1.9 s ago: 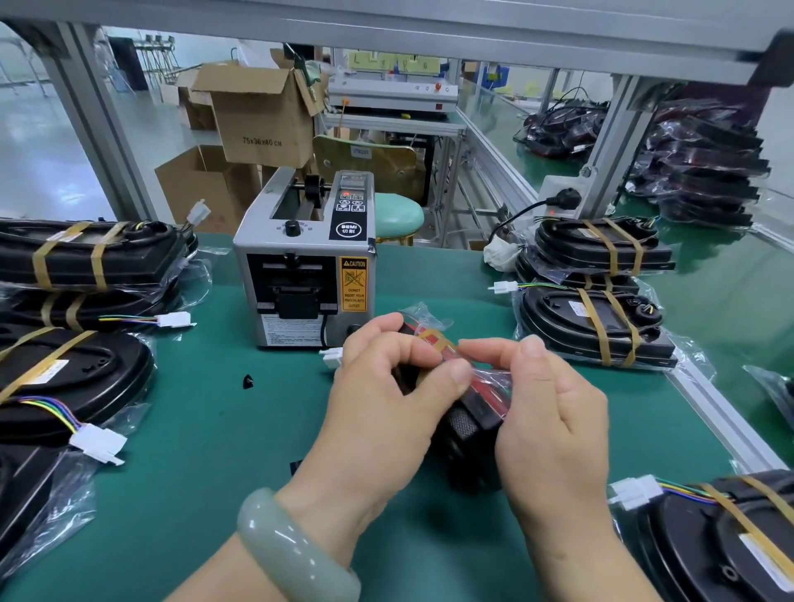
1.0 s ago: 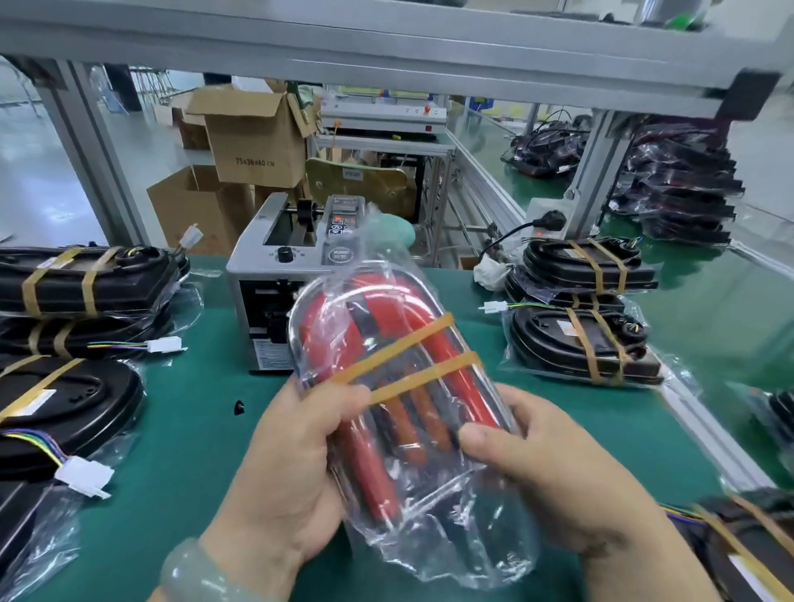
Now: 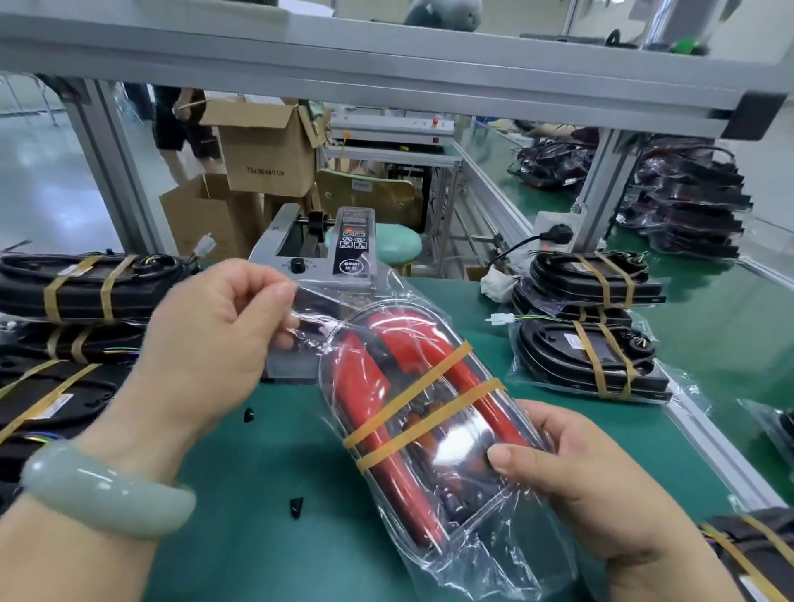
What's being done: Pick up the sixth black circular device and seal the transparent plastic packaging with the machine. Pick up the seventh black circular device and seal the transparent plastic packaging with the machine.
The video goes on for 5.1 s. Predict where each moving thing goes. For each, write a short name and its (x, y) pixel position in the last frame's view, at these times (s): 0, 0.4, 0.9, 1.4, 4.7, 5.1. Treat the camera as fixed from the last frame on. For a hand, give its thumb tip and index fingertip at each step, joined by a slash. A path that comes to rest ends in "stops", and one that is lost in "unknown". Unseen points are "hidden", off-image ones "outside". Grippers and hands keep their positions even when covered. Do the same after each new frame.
black oval lamp with red lens in clear plastic: (422, 422) (407, 441) (400, 455) (406, 384) (62, 333) (62, 333)
black oval lamp with red lens in clear plastic: (754, 559) (754, 559) (754, 559) (754, 559) (594, 487) (492, 402)
left hand: (287, 281)/(302, 296) (358, 210)/(315, 308) (357, 297)/(334, 325) (374, 383)/(387, 385) (582, 477)/(537, 483) (452, 439)/(433, 381)
right hand: (481, 467)/(463, 423) (476, 479)/(451, 430) (469, 484)/(438, 447) (475, 486)/(439, 424) (600, 485)/(645, 464) (548, 347)/(518, 338)

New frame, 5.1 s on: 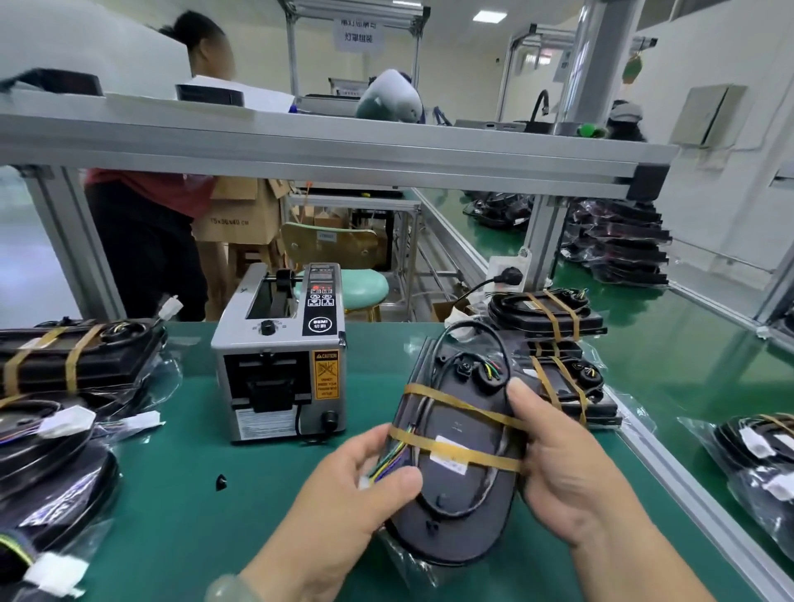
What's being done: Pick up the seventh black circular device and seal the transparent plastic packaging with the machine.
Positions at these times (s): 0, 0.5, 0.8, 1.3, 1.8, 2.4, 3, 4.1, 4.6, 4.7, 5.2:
black oval lamp with red lens in clear plastic: (459, 447) (403, 438) (399, 440) (402, 445) (386, 453) (430, 422) (452, 405) (439, 414) (433, 418) (435, 416) (424, 426)
small piece of black tape: hidden hidden hidden hidden hidden hidden hidden hidden hidden (266, 377) (363, 396)
left hand: (425, 488)/(405, 430) (373, 490)/(324, 365) (360, 447)/(332, 335) (364, 431)/(362, 354) (384, 377)/(354, 407) (255, 369)/(262, 370) (268, 397)/(271, 395) (269, 369)/(270, 375) (261, 376)/(264, 379) (259, 375)/(262, 378) (355, 385)/(369, 379)
right hand: (503, 390)/(479, 381) (419, 454)/(432, 367) (404, 474)/(421, 378) (404, 497)/(426, 392) (382, 527)/(433, 355) (411, 490)/(440, 393) (424, 459)/(462, 391) (412, 475)/(446, 393) (407, 479)/(442, 395) (408, 478)/(443, 395) (401, 488)/(429, 404)

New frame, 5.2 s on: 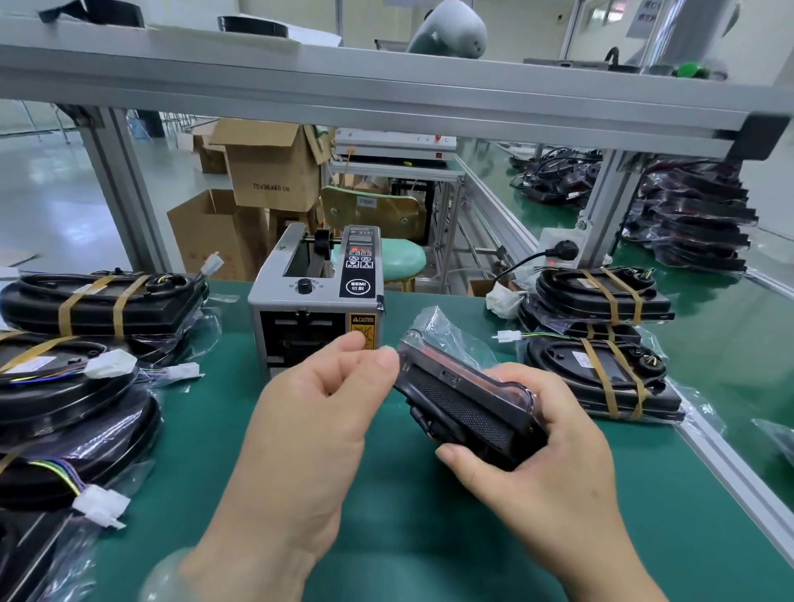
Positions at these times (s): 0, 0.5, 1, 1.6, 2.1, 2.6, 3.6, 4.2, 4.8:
black oval lamp with red lens in clear plastic: (469, 400) (466, 409) (470, 407) (469, 406) (468, 404) (471, 404) (484, 419) (481, 418) (470, 414)
small piece of black tape: (404, 360) (437, 377) (443, 382) (447, 380) hidden hidden hidden hidden hidden
left hand: (396, 347)/(413, 342) (437, 360)/(451, 388) (430, 377)/(450, 389) (435, 370)/(454, 393) (460, 382)/(413, 348) (459, 366)/(438, 340) (466, 390)/(453, 378) (333, 359)/(352, 354) (305, 343)/(309, 341)
right hand: (437, 463)/(473, 377) (437, 463)/(469, 380) (441, 460)/(477, 377) (441, 457)/(475, 377) (441, 458)/(477, 379) (444, 455)/(481, 377) (466, 489)/(497, 354) (487, 465)/(490, 394) (469, 461)/(486, 403)

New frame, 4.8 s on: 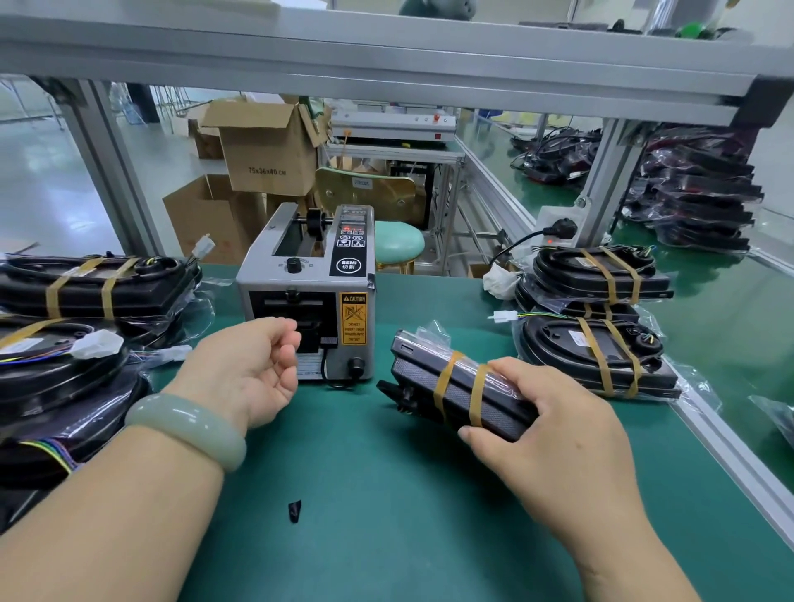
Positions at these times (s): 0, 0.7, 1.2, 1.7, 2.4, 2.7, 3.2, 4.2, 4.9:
black oval lamp with red lens in clear plastic: (462, 391) (452, 396) (447, 401) (448, 401) (447, 402) (448, 401) (449, 399) (467, 385) (464, 387)
small piece of black tape: hidden (300, 320) (375, 365) (393, 365) (394, 365) hidden hidden hidden hidden
left hand: (296, 323)/(299, 321) (288, 314)/(291, 320) (364, 352)/(374, 372) (381, 352)/(391, 368) (381, 351)/(392, 370) (387, 351)/(387, 364) (401, 347)/(413, 343) (297, 326)/(301, 331) (294, 318)/(301, 319)
right hand: (460, 438)/(478, 381) (451, 444)/(467, 384) (444, 447)/(463, 392) (445, 445)/(466, 396) (444, 448)/(465, 397) (444, 446)/(465, 398) (444, 446)/(463, 398) (482, 439)/(489, 369) (479, 448)/(487, 372)

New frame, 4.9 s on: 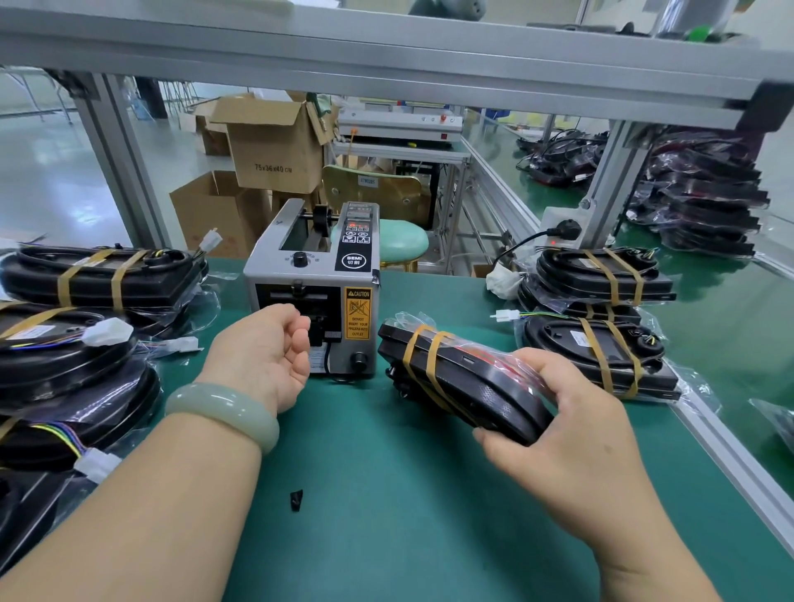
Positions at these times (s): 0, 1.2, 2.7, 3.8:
black oval lamp with red lens in clear plastic: (465, 381) (463, 380) (405, 396) (402, 398)
small piece of black tape: hidden (299, 310) (401, 384) hidden
left hand: (299, 311)/(305, 312) (293, 311)/(296, 317) (385, 365)/(414, 374) (398, 358)/(364, 347)
right hand: (479, 441)/(488, 366) (475, 442)/(481, 371) (398, 465)/(429, 398) (390, 467)/(422, 397)

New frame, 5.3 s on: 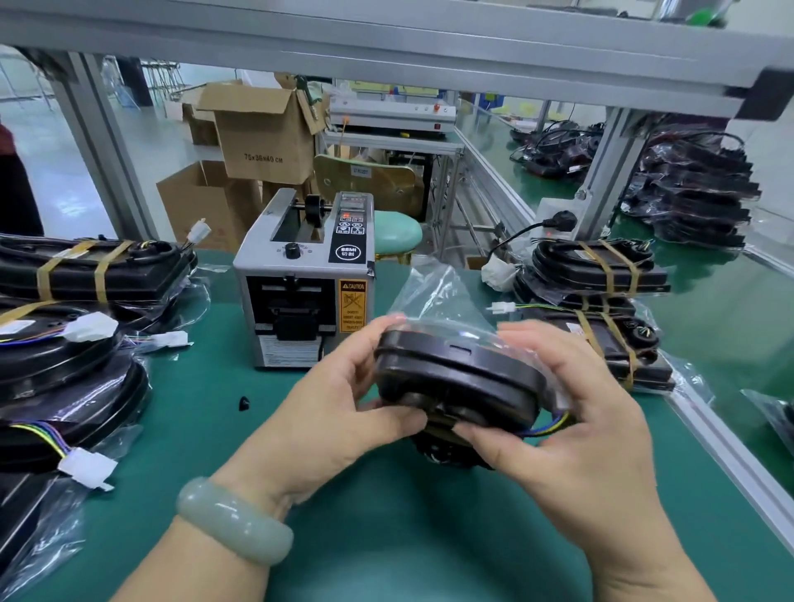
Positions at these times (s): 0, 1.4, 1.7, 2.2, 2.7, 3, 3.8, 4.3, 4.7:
small piece of black tape: hidden (303, 303) (389, 341) (410, 355) (415, 354) (416, 355) hidden hidden hidden
left hand: (423, 427)/(414, 331) (298, 308)/(300, 313) (381, 337)/(388, 333) (403, 346)/(416, 343) (412, 346)/(422, 341) (410, 336)/(423, 354) (440, 348)/(413, 320) (445, 346)/(424, 310) (351, 319)/(389, 338)
right hand: (456, 426)/(486, 339) (448, 420)/(470, 346) (447, 420)/(469, 346) (447, 418)/(469, 348) (447, 416)/(469, 346) (449, 416)/(468, 344) (442, 419)/(464, 349) (434, 418)/(474, 318) (465, 425)/(476, 354)

